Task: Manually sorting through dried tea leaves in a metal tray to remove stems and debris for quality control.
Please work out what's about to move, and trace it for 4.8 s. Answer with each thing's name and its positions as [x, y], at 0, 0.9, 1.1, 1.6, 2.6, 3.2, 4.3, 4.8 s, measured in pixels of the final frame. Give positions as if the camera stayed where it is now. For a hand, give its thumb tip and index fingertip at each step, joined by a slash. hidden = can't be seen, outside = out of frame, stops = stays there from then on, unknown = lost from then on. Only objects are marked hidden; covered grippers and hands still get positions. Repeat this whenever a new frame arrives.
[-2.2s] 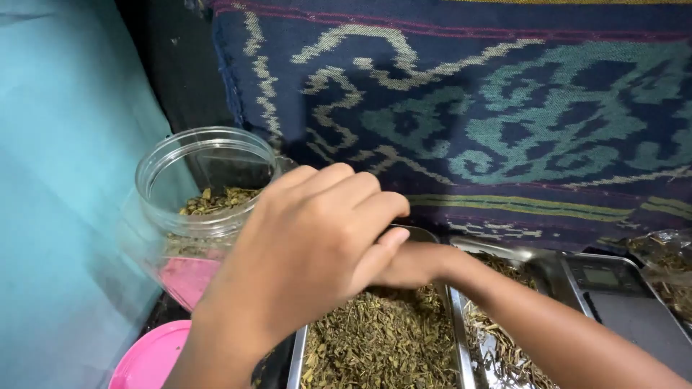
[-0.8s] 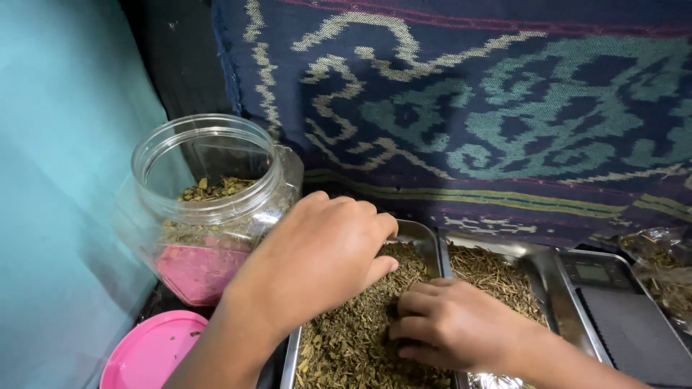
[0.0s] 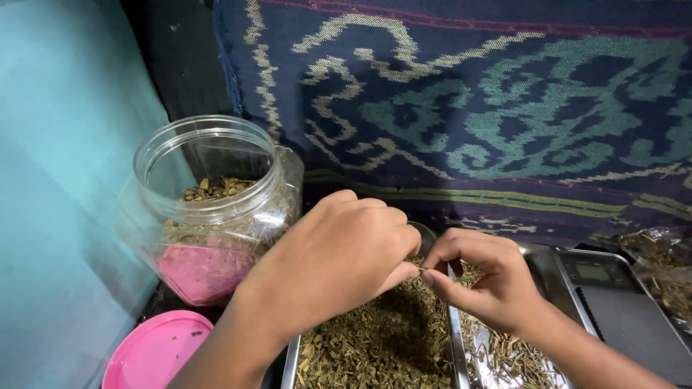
left hand: [412, 273]/[390, 263] [228, 129]/[247, 97] [304, 148]/[331, 139] [318, 153]/[337, 152] [383, 282]/[375, 282] [374, 257]/[373, 271] [402, 226]/[408, 221] [403, 215]/[427, 196]
right hand: [421, 272]/[422, 275] [400, 271]/[391, 262] [355, 343]/[328, 285] [371, 289]/[346, 275] [419, 277]/[405, 259] [385, 302]/[384, 293] [387, 263]/[382, 249] [364, 274]/[352, 264]

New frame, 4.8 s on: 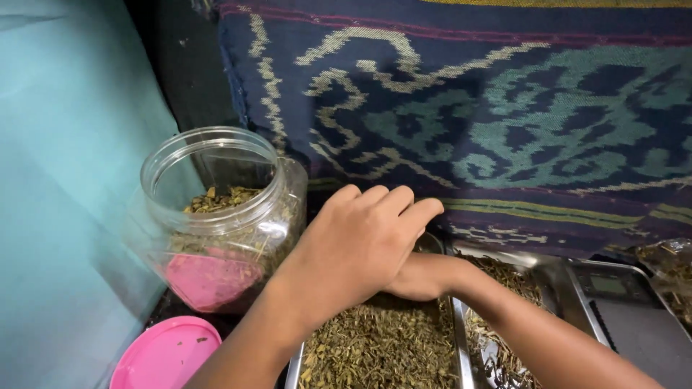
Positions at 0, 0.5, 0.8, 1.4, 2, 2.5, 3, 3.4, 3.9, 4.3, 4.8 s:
left hand: [405, 228]/[430, 209] [396, 220]/[438, 190] [416, 230]/[419, 219] [383, 282]/[368, 277] [384, 282]/[372, 275] [385, 280]/[371, 270] [383, 277]/[373, 266] [386, 276]/[372, 263] [385, 280]/[374, 265] [391, 276]/[394, 250] [387, 268]/[383, 261]
right hand: [368, 285]/[357, 274] [385, 296]/[360, 297] [409, 309]/[373, 298] [402, 348]/[400, 333] [459, 313]/[443, 311] [444, 337]/[442, 343] [429, 298]/[398, 287] [416, 386]/[363, 298] [399, 348]/[363, 293] [402, 338]/[351, 294] [395, 346]/[361, 301]

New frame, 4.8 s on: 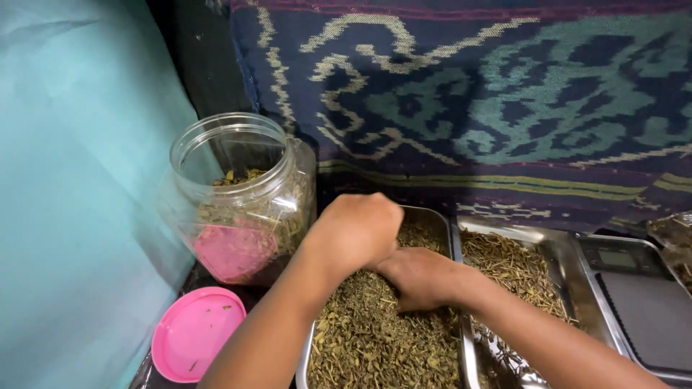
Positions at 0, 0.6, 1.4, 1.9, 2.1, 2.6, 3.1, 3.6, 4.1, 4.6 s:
left hand: [388, 237]/[385, 232] [368, 247]/[372, 256] [374, 248]/[370, 255] [388, 261]/[372, 253] [390, 262]/[376, 251] [389, 261]/[374, 253] [381, 239]/[388, 231] [372, 226]/[384, 240] [371, 227]/[379, 245] [371, 238]/[373, 244]
right hand: [398, 310]/[367, 271] [397, 308]/[390, 294] [435, 276]/[438, 278] [416, 319]/[411, 310] [420, 311]/[417, 304] [492, 280]/[503, 289] [392, 251]/[395, 239] [373, 262]/[371, 255] [374, 281]/[378, 260] [354, 330]/[343, 284]

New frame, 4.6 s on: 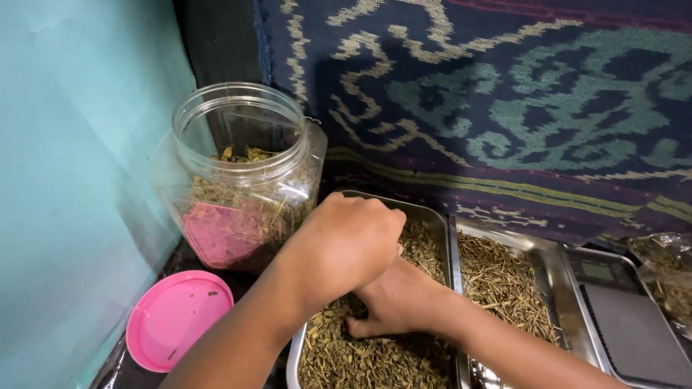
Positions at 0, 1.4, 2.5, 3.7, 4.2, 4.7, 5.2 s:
thin dried tea stem: hidden hidden hidden hidden [414, 257] [405, 197] hidden
left hand: [384, 234]/[383, 239] [395, 236]/[395, 223] [401, 245]/[393, 233] [397, 264]/[384, 251] [400, 246]/[392, 259] [394, 187]/[375, 214] [404, 247]/[384, 251]
right hand: [353, 326]/[345, 278] [400, 256]/[390, 237] [484, 305]/[481, 312] [411, 281]/[410, 275] [410, 267]/[409, 262] [397, 281]/[389, 264] [400, 276]/[390, 260]

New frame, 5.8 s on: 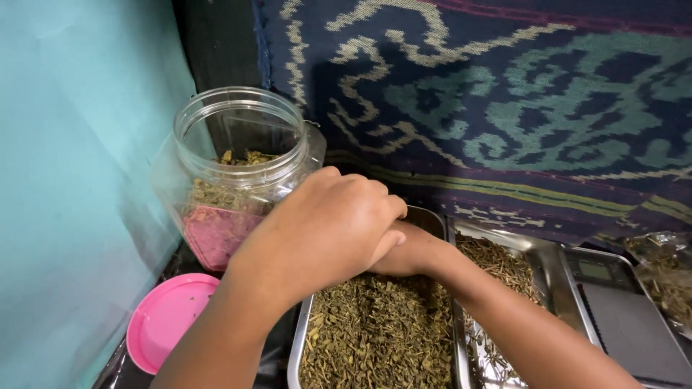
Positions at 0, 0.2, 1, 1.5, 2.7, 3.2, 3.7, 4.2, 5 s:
left hand: [399, 239]/[381, 230] [396, 237]/[381, 227] [391, 238]/[371, 230] [389, 243]/[374, 230] [379, 252]/[372, 256] [378, 256]/[374, 264] [376, 243]/[373, 257] [397, 228]/[384, 256] [278, 85]/[271, 57]
right hand: [368, 252]/[373, 246] [358, 263]/[359, 252] [337, 315]/[325, 281] [374, 279]/[385, 263] [416, 237]/[407, 237] [413, 266]/[413, 262] [407, 267]/[407, 258] [416, 258]/[419, 253] [418, 271]/[407, 264]

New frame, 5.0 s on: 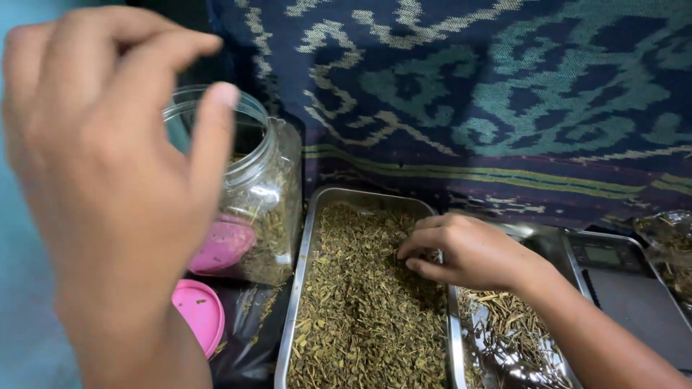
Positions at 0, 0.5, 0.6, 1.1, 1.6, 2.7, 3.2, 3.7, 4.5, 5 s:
left hand: [223, 81]/[210, 49] [369, 248]/[349, 235] [367, 247]/[342, 237] [360, 244]/[334, 233] [360, 245]/[333, 232] [360, 248]/[329, 235] [376, 261]/[354, 240] [375, 264]/[347, 248] [375, 264]/[353, 241] [374, 266]/[351, 250]
right hand: [410, 266]/[399, 258] [366, 247]/[357, 232] [360, 245]/[349, 230] [360, 219]/[351, 209] [363, 227]/[353, 216] [369, 274]/[369, 267] [404, 258]/[389, 239] [389, 276]/[389, 267] [371, 312]/[354, 282] [390, 283]/[378, 269]

